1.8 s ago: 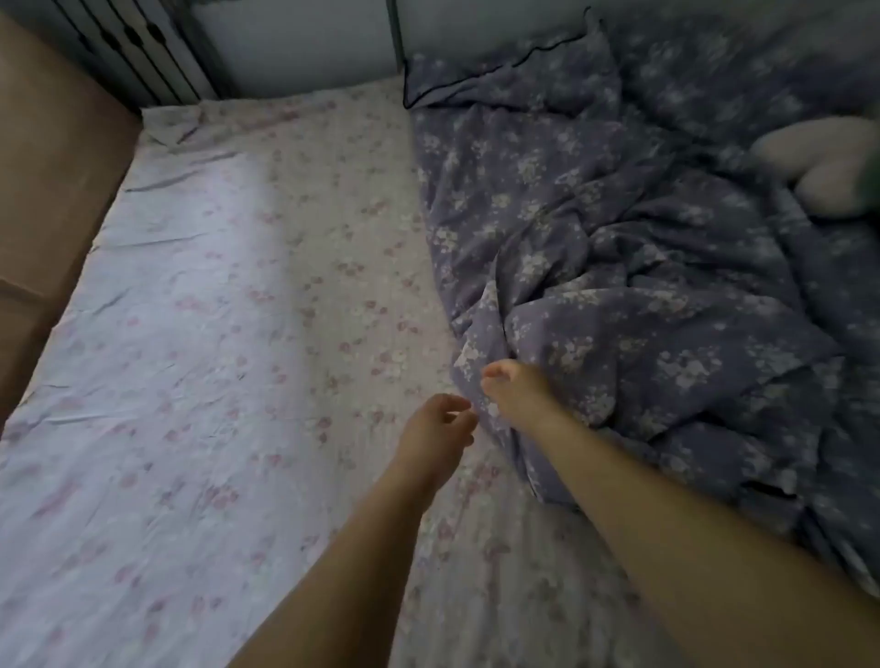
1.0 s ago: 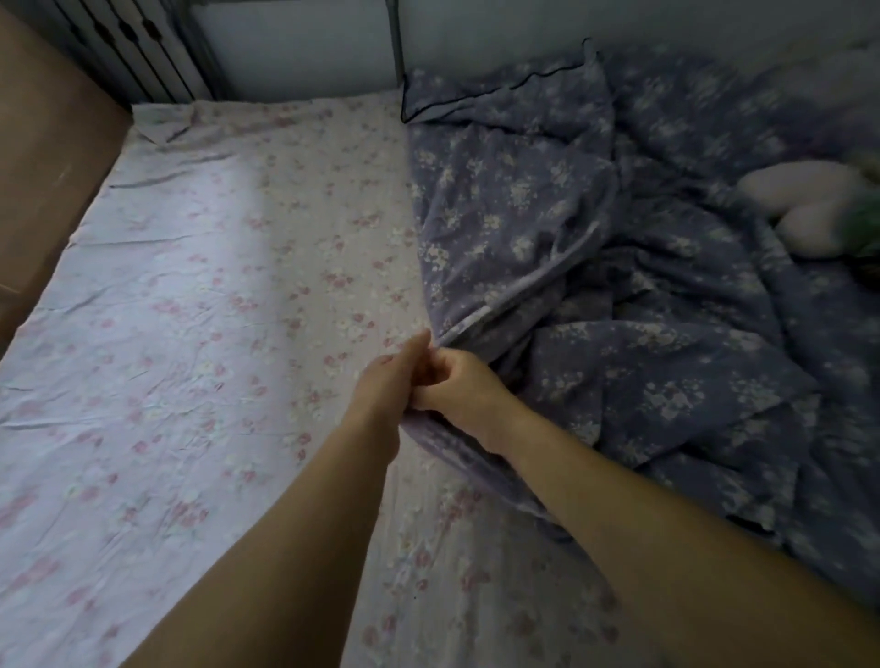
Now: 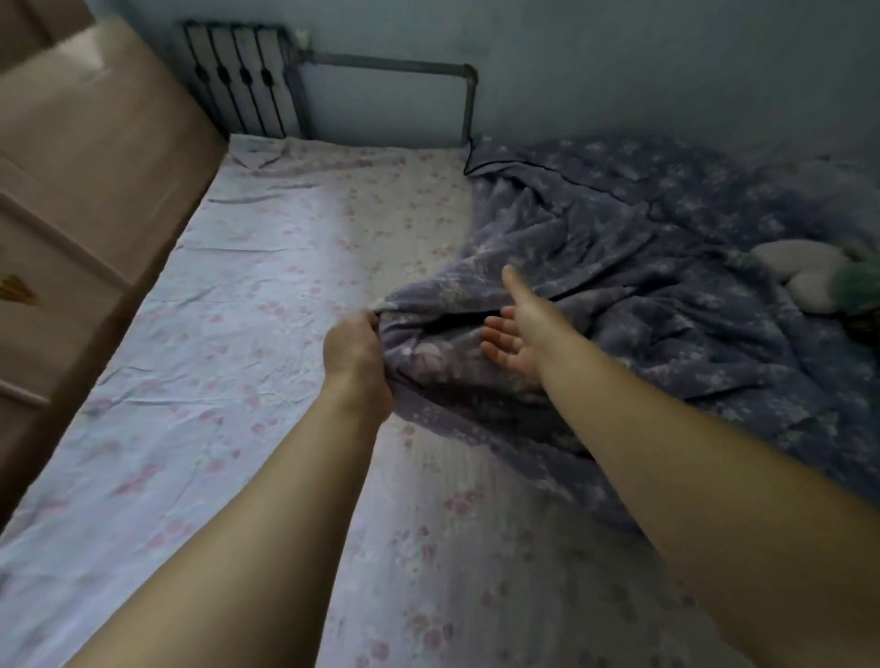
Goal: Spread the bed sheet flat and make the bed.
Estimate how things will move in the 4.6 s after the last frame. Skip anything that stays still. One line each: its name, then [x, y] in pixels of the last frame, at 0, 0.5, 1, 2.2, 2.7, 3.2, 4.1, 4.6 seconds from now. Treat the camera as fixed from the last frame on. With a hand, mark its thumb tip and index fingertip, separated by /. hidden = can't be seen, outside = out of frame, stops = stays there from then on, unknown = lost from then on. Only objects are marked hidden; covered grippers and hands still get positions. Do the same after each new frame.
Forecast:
purple floral bed sheet: [639, 296] [493, 308] [329, 359] [469, 260] [411, 224] [414, 214] [223, 108] [278, 105]
left hand: [385, 319]/[401, 319] [234, 323]/[219, 337] [68, 290]/[79, 281] [281, 225]/[302, 214] [253, 174]/[271, 177] [275, 51]/[282, 35] outside outside
right hand: [498, 270]/[490, 311] [373, 291]/[374, 297] [219, 179]/[218, 172] [386, 231]/[362, 268] [378, 93]/[379, 82] [256, 11]/outside outside outside

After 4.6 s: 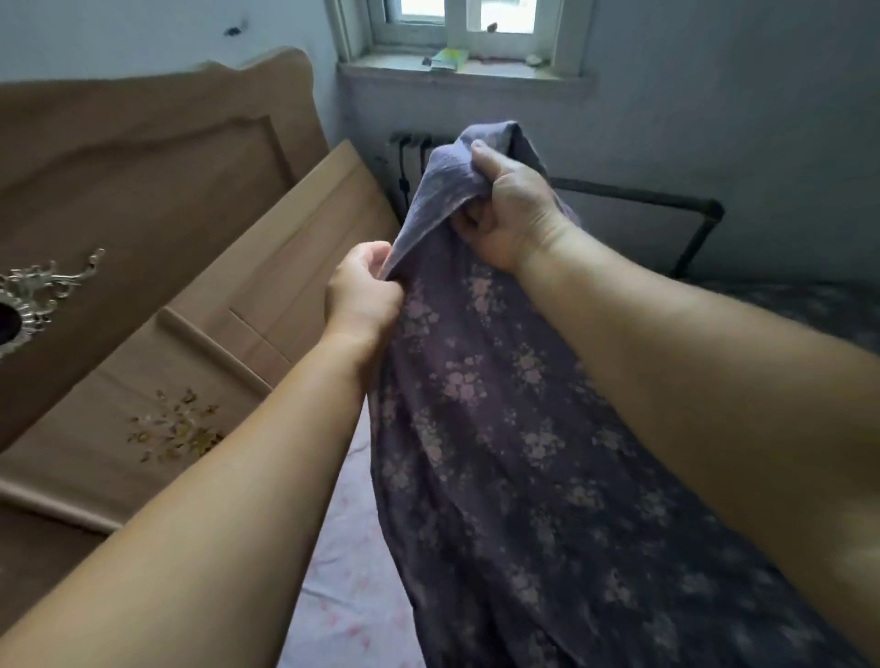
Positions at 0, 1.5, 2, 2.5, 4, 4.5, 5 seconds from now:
purple floral bed sheet: [557, 441] [559, 423] [462, 347] [527, 306] [490, 270] [481, 281] [484, 305]
left hand: [392, 287]/[404, 253] [520, 276]/[509, 215] [402, 209]/[418, 196] [459, 176]/[470, 169] [430, 202]/[428, 200] [406, 201]/[400, 198] [411, 245]/[407, 238]
right hand: [466, 146]/[450, 162] [498, 208]/[484, 227] [408, 221]/[394, 202] [501, 200]/[510, 200] [518, 187]/[520, 185] [485, 224]/[488, 213] [486, 265]/[490, 264]

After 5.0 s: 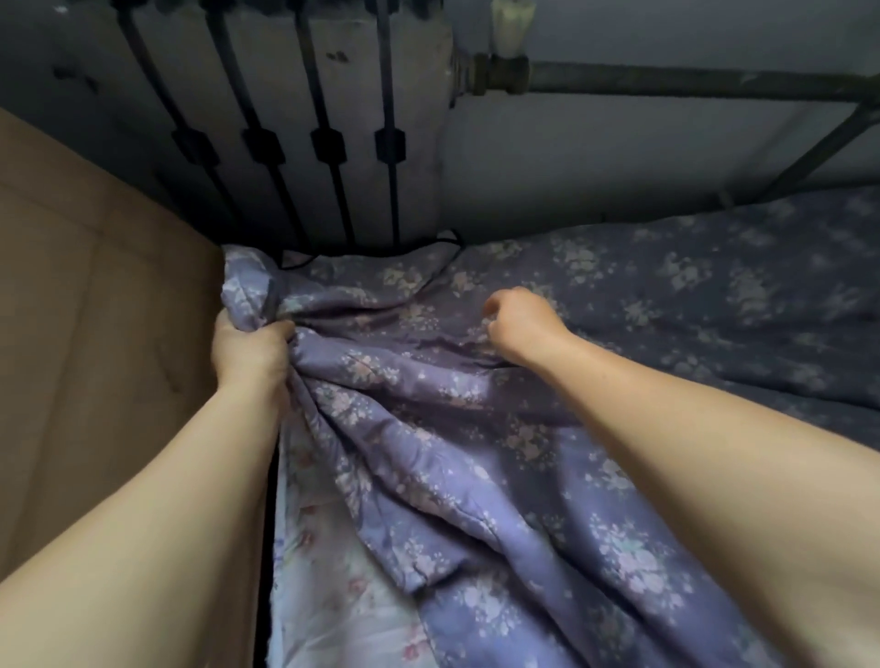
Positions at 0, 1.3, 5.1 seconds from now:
purple floral bed sheet: [536, 427] [460, 407] [489, 382]
left hand: [291, 321]/[272, 301] [277, 289]/[226, 253] [321, 270]/[294, 274]
right hand: [494, 319]/[489, 302] [408, 285]/[434, 215] [490, 270]/[479, 257]

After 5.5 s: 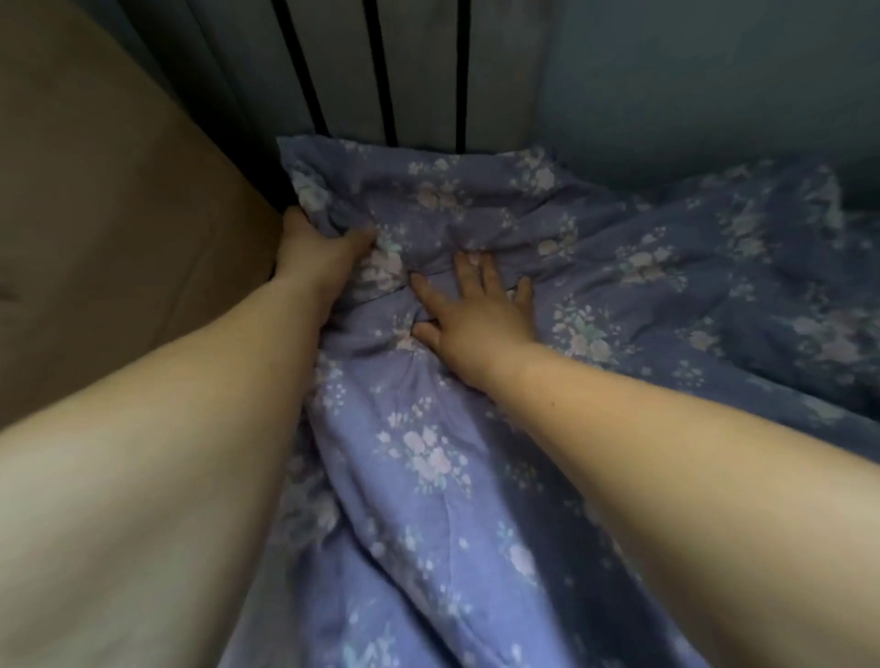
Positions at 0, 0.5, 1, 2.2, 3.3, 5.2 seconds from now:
purple floral bed sheet: [536, 441] [605, 475] [628, 631] [795, 526] [811, 415] outside
left hand: [368, 230]/[318, 213] [298, 463]/[264, 465] [159, 536]/[168, 567] [742, 426]/[738, 364] [805, 367]/[766, 262] outside/[837, 241]
right hand: [414, 321]/[413, 269] [364, 590]/[405, 519] outside outside/[864, 341] outside outside

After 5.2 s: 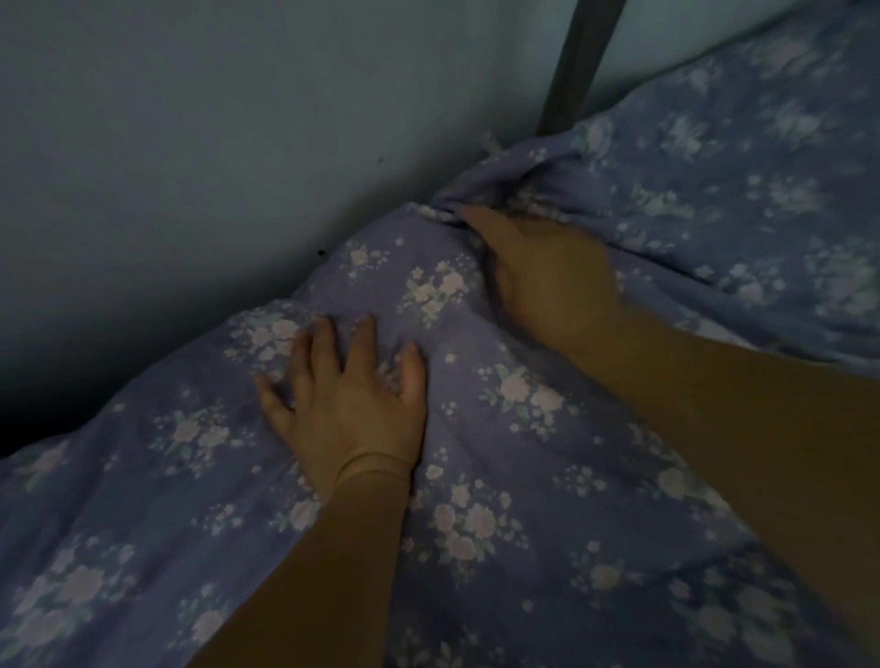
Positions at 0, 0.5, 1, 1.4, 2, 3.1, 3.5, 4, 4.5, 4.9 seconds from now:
purple floral bed sheet: [536, 427] [545, 413] [537, 411] [467, 498] [473, 549] outside outside hidden hidden hidden
left hand: [407, 349]/[363, 317] [409, 350]/[362, 318] [412, 351]/[359, 317] [404, 349]/[359, 315] [401, 349]/[370, 310] outside outside unknown

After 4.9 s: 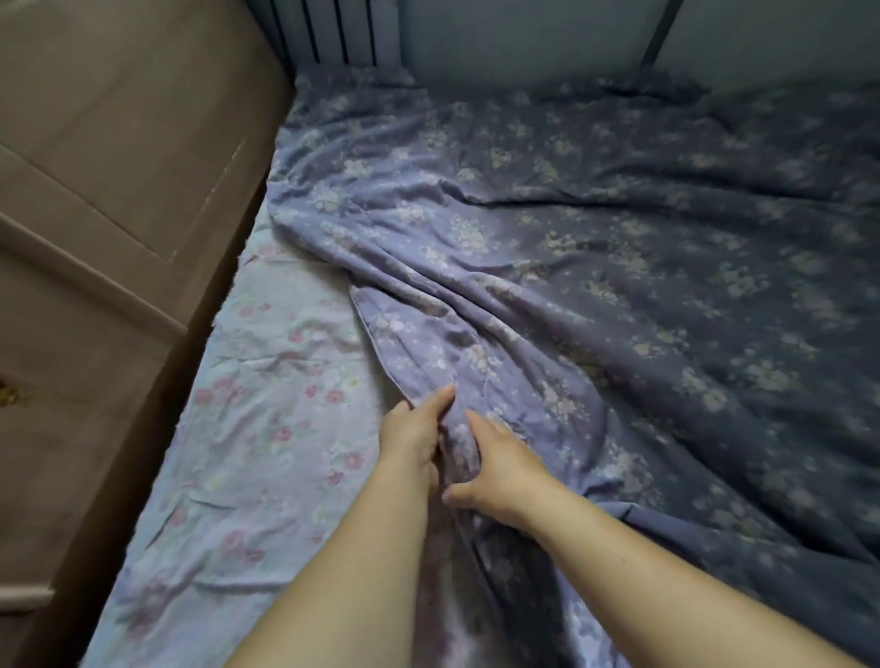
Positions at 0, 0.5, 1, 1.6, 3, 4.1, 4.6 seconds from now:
purple floral bed sheet: [605, 331] [680, 360] [660, 349] [690, 364] [605, 352] [523, 396] [497, 375]
left hand: [458, 392]/[452, 396] [411, 357]/[446, 382] [361, 382]/[377, 390] [355, 385]/[356, 385] [229, 372]/[205, 339] [204, 385]/[245, 409] [85, 386]/[79, 345]
right hand: [439, 492]/[460, 416] [450, 429]/[460, 448] [407, 487]/[411, 428] [547, 463]/[544, 459] [415, 485]/[431, 502] [239, 623]/[220, 590] [184, 574]/[165, 564]

